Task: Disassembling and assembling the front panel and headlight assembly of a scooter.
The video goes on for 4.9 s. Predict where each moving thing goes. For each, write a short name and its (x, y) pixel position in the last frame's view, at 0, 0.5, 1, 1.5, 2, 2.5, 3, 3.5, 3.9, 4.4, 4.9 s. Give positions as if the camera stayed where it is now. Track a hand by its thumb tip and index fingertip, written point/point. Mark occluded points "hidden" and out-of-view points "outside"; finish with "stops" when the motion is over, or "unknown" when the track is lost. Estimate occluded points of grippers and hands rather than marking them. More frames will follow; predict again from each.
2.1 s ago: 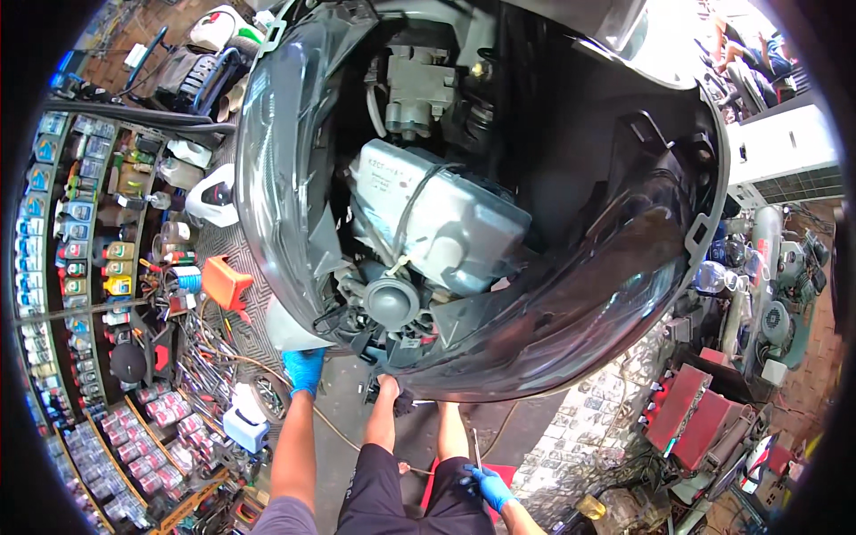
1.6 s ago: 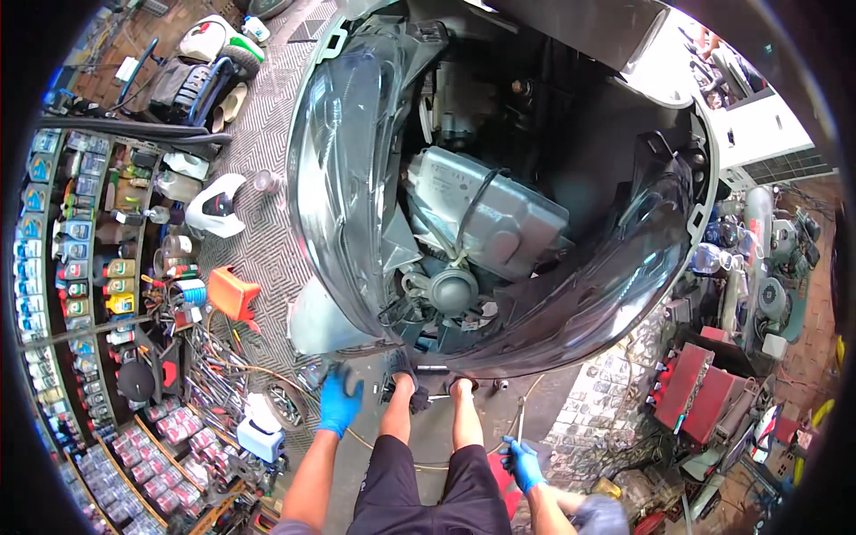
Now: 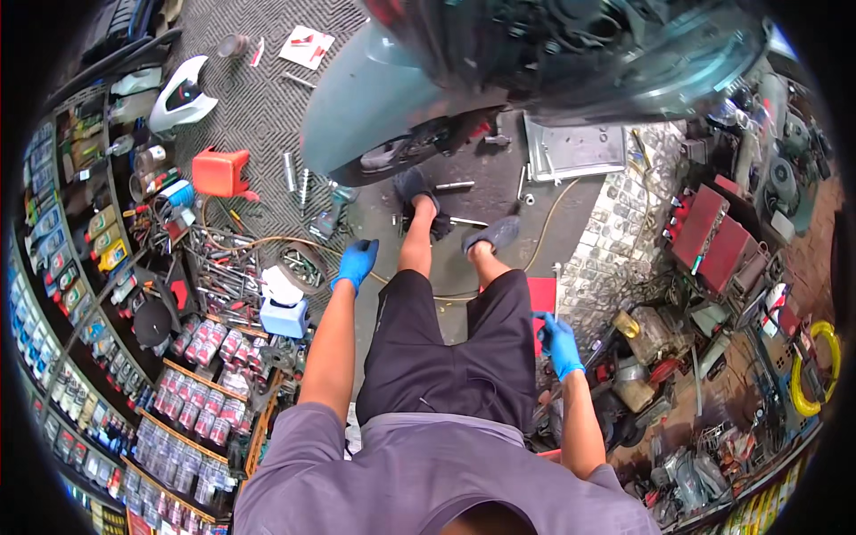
silver ring wrench: (555, 300) (557, 295) (510, 284) (457, 290) (467, 274) (456, 269) (407, 248) (440, 280) (505, 279) (577, 326) (664, 358)
T-handle socket wrench: (455, 221) (455, 221) (455, 221) (455, 221) (455, 221) (427, 216) (427, 216) (429, 220) (434, 242) (480, 447) (524, 533)
black cloth: (439, 227) (439, 227) (439, 227) (432, 237) (420, 272) (420, 272) (420, 272) (420, 272) (420, 272) hidden hidden
chrome socket: hidden hidden hidden hidden (420, 241) (420, 241) (417, 239) (455, 266) (493, 293) (558, 365) (626, 416)
left hand: (371, 240)/(369, 244) (467, 275)/(464, 278) (430, 276)/(424, 275) (428, 255)/(431, 249) (401, 226)/(392, 219) (409, 227)/(413, 219) (405, 221)/(409, 218) (409, 225)/(410, 221) (429, 251)/(425, 248) (437, 377)/(444, 376) (445, 436)/(470, 427)
right hand: (547, 313)/(535, 313) (545, 309)/(532, 312) (497, 299)/(489, 301) (450, 299)/(443, 302) (459, 280)/(451, 281) (449, 278)/(442, 281) (421, 248)/(422, 248) (449, 288)/(452, 287) (499, 295)/(496, 300) (555, 338)/(547, 346) (631, 373)/(623, 371)

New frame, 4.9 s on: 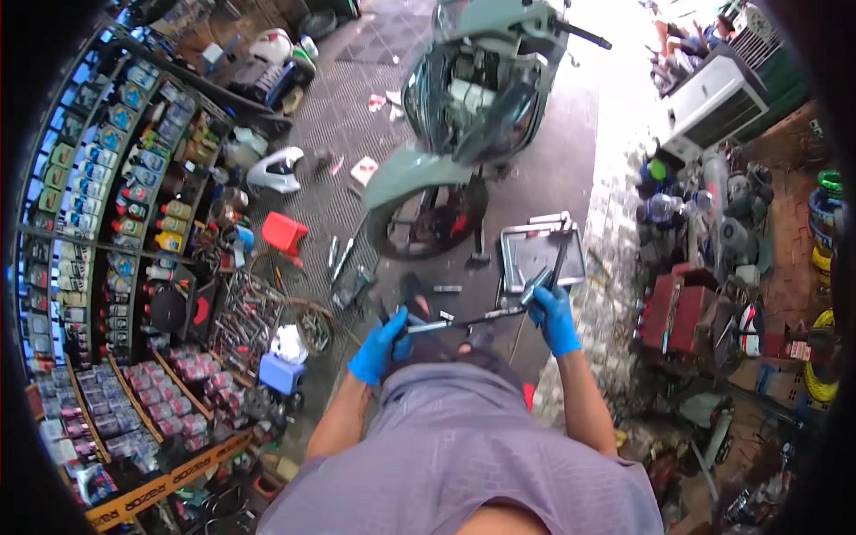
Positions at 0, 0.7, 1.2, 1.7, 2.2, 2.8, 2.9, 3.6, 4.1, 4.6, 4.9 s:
silver ring wrench: (558, 267) (533, 215) (496, 176) (512, 140) (504, 108) (504, 99) (519, 97) hidden hidden hidden hidden
T-handle socket wrench: (448, 322) (401, 227) (377, 201) (386, 127) (418, 89) (415, 73) (414, 70) (412, 82) (419, 84) (406, 72) (407, 73)
chrome socket: (532, 289) (493, 219) (459, 173) (446, 97) (460, 76) (466, 76) (464, 75) hidden hidden hidden hidden
left hand: (402, 308)/(421, 328) (375, 218)/(384, 240) (352, 201)/(364, 220) (353, 144)/(356, 157) (388, 98)/(389, 109) (386, 75)/(387, 78) (387, 71)/(386, 78) (391, 84)/(386, 96) (400, 90)/(396, 104) (389, 72)/(391, 84) (390, 73)/(395, 84)
right hand: (538, 285)/(535, 291) (501, 240)/(495, 246) (469, 195)/(466, 204) (497, 160)/(500, 151) (500, 123)/(501, 113) (507, 116)/(506, 105) (526, 117)/(522, 106) (524, 81)/(525, 82) (522, 78)/(527, 85) (527, 78)/(527, 86) (529, 79)/(530, 88)

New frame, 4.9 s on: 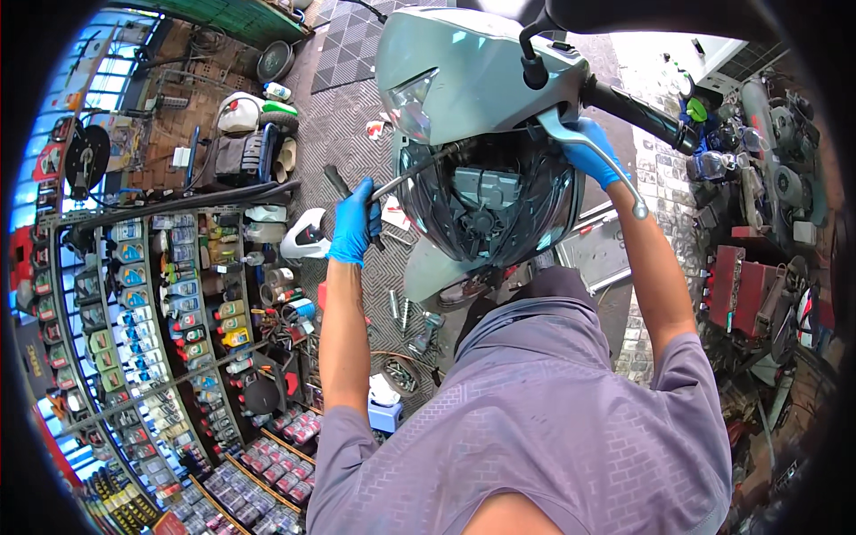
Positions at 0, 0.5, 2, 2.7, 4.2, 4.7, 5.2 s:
silver ring wrench: hidden (599, 130) (672, 154) (682, 170) (592, 153) (550, 120) (562, 118)
T-handle socket wrench: (388, 187) (388, 189) (403, 207) (399, 205) (390, 194) (396, 197) (407, 196)
scooter handlebar with headlight cowl: (468, 74) (468, 74) (494, 96) (497, 89) (482, 120) stops
left hand: (367, 179)/(380, 192) (366, 182)/(382, 193) (383, 200)/(398, 205) (374, 203)/(385, 213) (361, 190)/(378, 200) (371, 193)/(392, 198) (388, 205)/(405, 221)
right hand: (551, 127)/(554, 133) (632, 138)/(625, 131) (693, 89)/(685, 98) (696, 104)/(686, 105) (622, 166)/(606, 155) (543, 129)/(547, 122) (542, 118)/(548, 120)

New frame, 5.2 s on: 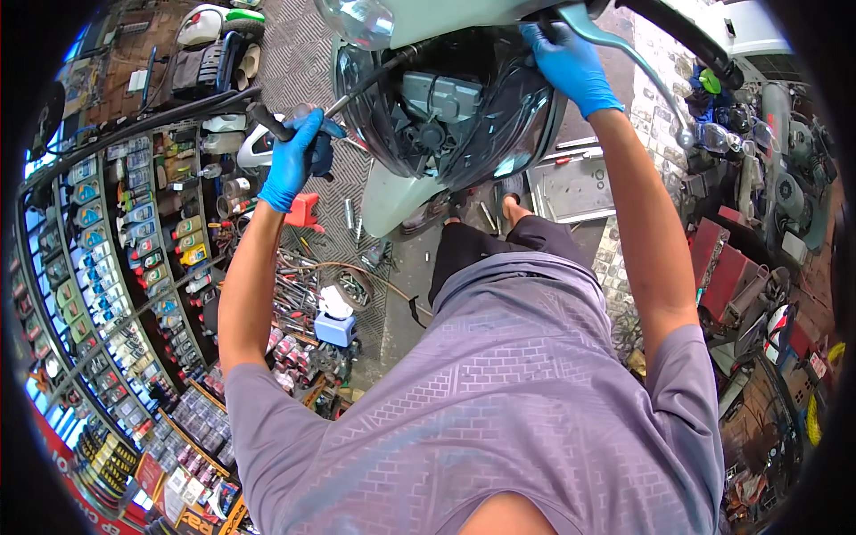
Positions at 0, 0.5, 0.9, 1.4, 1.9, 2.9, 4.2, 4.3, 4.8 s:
silver ring wrench: (548, 31) (551, 39) (557, 42) (558, 45) (564, 50) (643, 112) (708, 114) (707, 122) (605, 84)
T-handle socket wrench: (340, 104) (341, 112) (337, 107) (336, 108) (336, 108) (326, 97) (359, 275) (363, 278) (368, 253)
scooter handlebar with headlight cowl: (435, 13) (435, 13) (435, 13) (435, 13) (435, 13) (435, 13) outside outside outside
left hand: (316, 115)/(336, 133) (326, 126)/(337, 156) (322, 119)/(332, 148) (320, 117)/(332, 147) (322, 118)/(335, 148) (312, 96)/(333, 122) (328, 281)/(369, 255) (337, 279)/(379, 257) (347, 264)/(384, 260)
right hand: (521, 26)/(530, 31) (534, 36)/(539, 24) (536, 36)/(539, 39) (531, 37)/(535, 43) (541, 49)/(550, 43) (709, 144)/(703, 123) (742, 40)/(719, 40) (733, 50)/(708, 49) (420, 55)/(434, 32)

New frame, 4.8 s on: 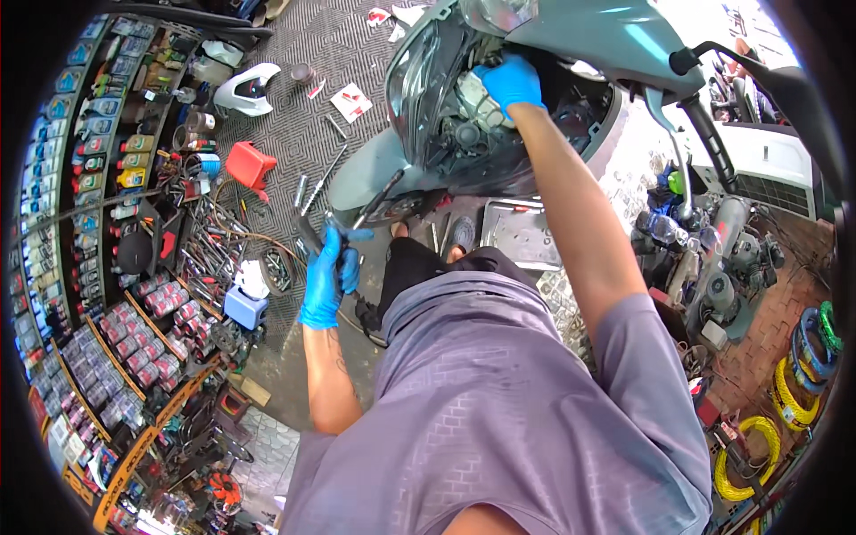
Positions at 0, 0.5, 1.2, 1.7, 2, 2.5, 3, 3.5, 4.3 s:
silver ring wrench: (625, 153) (530, 90) (518, 250) (508, 282) (451, 302) (430, 271) (464, 265) (460, 272) (452, 285)
T-handle socket wrench: (361, 221) (355, 213) (348, 295) (336, 307) (346, 295) (398, 274) (389, 264) stops
chrome socket: hidden hidden (506, 223) (476, 248) hidden hidden hidden hidden hidden
left hand: (328, 227)/(365, 237) (329, 215)/(361, 228) (359, 291)/(370, 308) (345, 308)/(356, 327) (347, 302)/(354, 314) (393, 279)/(395, 284) (371, 254)/(371, 256) (419, 294)/(417, 298) (417, 323)/(417, 321)
right hand: (479, 64)/(497, 51) (512, 78)/(522, 77) (507, 192)/(498, 199) (468, 230)/(463, 238) (419, 270)/(423, 266) (423, 268)/(430, 266) (440, 246)/(446, 249) (442, 299)/(442, 300) (440, 287)/(437, 295)

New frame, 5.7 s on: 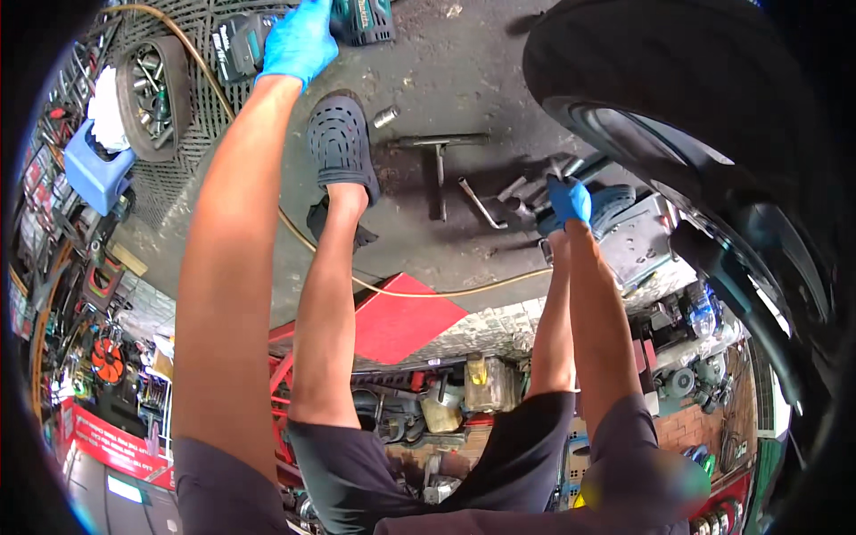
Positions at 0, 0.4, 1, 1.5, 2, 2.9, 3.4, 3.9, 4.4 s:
silver ring wrench: hidden (547, 297) (661, 519) outside outside hidden hidden hidden hidden
chrome socket: hidden hidden (639, 526) outside (716, 527) hidden hidden hidden hidden
teal cordless impact wrench: (318, 29) (366, 291) outside outside hidden hidden hidden hidden hidden
steel socket extension: hidden (528, 283) (586, 525) outside outside hidden hidden hidden hidden
left hand: (317, 37)/outside (382, 297)/(385, 267) (469, 531)/(471, 509) outside/(501, 516) unknown
right hand: (543, 178)/(551, 189) (532, 317)/(534, 312) (622, 533)/(628, 517) outside unknown

